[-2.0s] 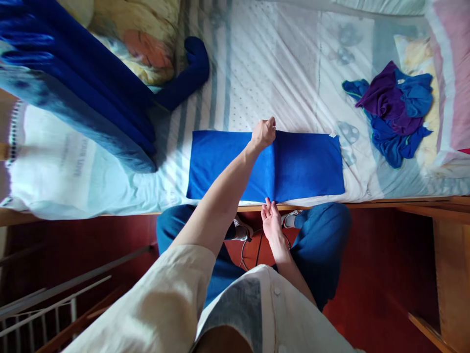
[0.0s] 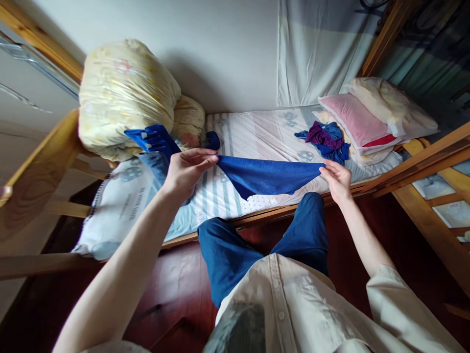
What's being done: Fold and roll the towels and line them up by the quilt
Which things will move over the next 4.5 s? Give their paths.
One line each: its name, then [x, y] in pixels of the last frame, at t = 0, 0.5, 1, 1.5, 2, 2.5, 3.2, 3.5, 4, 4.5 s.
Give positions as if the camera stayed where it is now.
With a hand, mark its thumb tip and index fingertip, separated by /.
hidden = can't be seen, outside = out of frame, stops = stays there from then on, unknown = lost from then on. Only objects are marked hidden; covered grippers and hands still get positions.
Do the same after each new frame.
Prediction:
blue towel: [268, 176] [263, 198] [255, 148] [259, 172] [262, 184] [263, 190] stops
left hand: [223, 160]/[215, 153] [216, 184]/[210, 179] [217, 133]/[213, 130] [235, 190]/[234, 186] [239, 209]/[238, 205] [242, 217]/[238, 215] [242, 187]/[235, 188] [242, 177]/[237, 178] [239, 173]/[238, 174] [235, 169]/[235, 170]
right hand: [317, 168]/[320, 160] [305, 176]/[307, 169] [286, 136]/[290, 128] [285, 185]/[285, 176] [288, 204]/[289, 198] [288, 207]/[291, 201] [279, 187]/[288, 183] [274, 174]/[280, 173] [274, 166]/[275, 167] [274, 163]/[275, 164]

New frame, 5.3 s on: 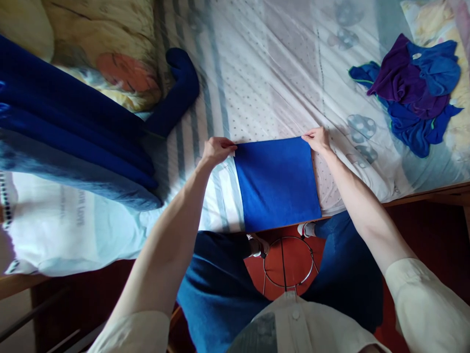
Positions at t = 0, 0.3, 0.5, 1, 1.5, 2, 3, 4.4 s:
blue towel: [277, 183] [277, 173] [274, 173] [273, 171] [274, 172] [279, 175] [280, 174] [276, 177]
left hand: [235, 144]/[232, 142] [247, 137]/[243, 125] [264, 152]/[257, 136] [262, 151]/[250, 135] [261, 190]/[251, 174] [256, 223]/[249, 205] [246, 213]/[245, 207] [248, 212]/[248, 209]
right hand: [300, 134]/[302, 134] [288, 127]/[289, 117] [276, 149]/[274, 132] [276, 147]/[281, 129] [288, 181]/[291, 163] [310, 210]/[309, 193] [316, 203]/[317, 193] [316, 205]/[310, 200]

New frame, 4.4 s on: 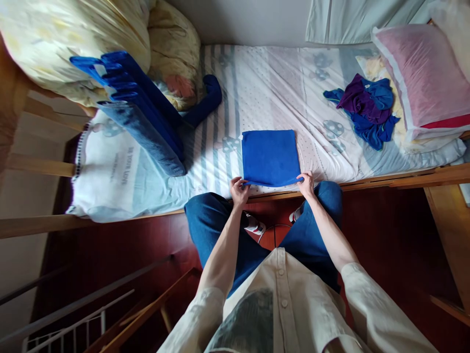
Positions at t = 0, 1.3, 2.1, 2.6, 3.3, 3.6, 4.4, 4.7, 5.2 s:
right hand: [300, 181]/[296, 178] [298, 179]/[298, 183] [298, 177]/[297, 180] [298, 177]/[297, 179] [299, 177]/[298, 178] [299, 178]/[297, 178] [292, 187]/[287, 178] [294, 185]/[287, 178] [297, 184]/[290, 178]

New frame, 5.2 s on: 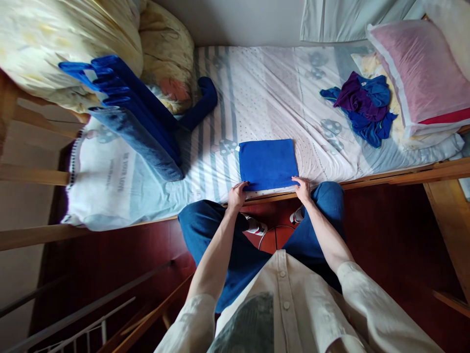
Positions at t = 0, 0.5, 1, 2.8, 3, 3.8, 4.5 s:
left hand: [242, 192]/[249, 185] [243, 189]/[247, 184] [241, 181]/[240, 184] [239, 184]/[239, 188] [238, 185]/[239, 188] [246, 189]/[242, 181] [248, 189]/[251, 180]
right hand: [296, 185]/[289, 179] [295, 180]/[291, 176] [295, 174]/[297, 179] unknown

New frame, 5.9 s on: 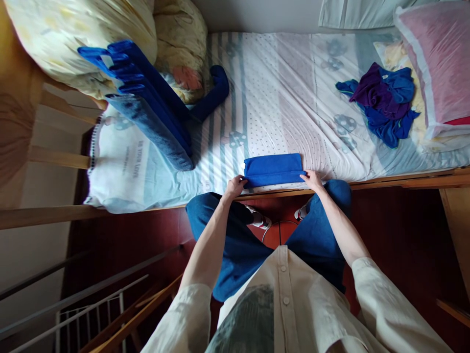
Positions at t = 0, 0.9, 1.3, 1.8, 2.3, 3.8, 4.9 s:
left hand: [244, 180]/[246, 179] [246, 182]/[246, 181] [245, 180]/[246, 178] [244, 179]/[244, 179] [263, 190]/[265, 179] [248, 176]/[247, 175] [247, 177]/[247, 178]
right hand: [298, 174]/[300, 175] [298, 174]/[302, 177] [300, 172]/[304, 177] [300, 171]/[301, 170] [292, 181]/[286, 175] [299, 170]/[301, 170] [300, 170]/[303, 175]

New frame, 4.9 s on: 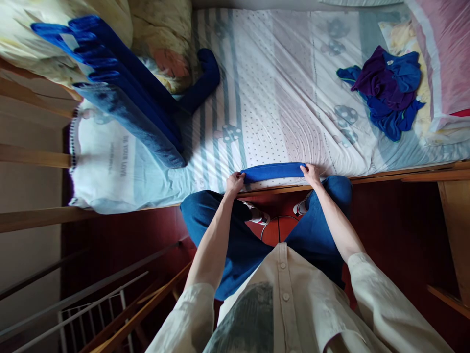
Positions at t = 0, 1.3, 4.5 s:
blue towel: [273, 172] [273, 167] [165, 83]
left hand: [243, 173]/[243, 174] [250, 163]/[244, 163] [220, 134]/[198, 130]
right hand: [299, 165]/[302, 171] [272, 178]/[271, 152] [154, 94]/[180, 61]

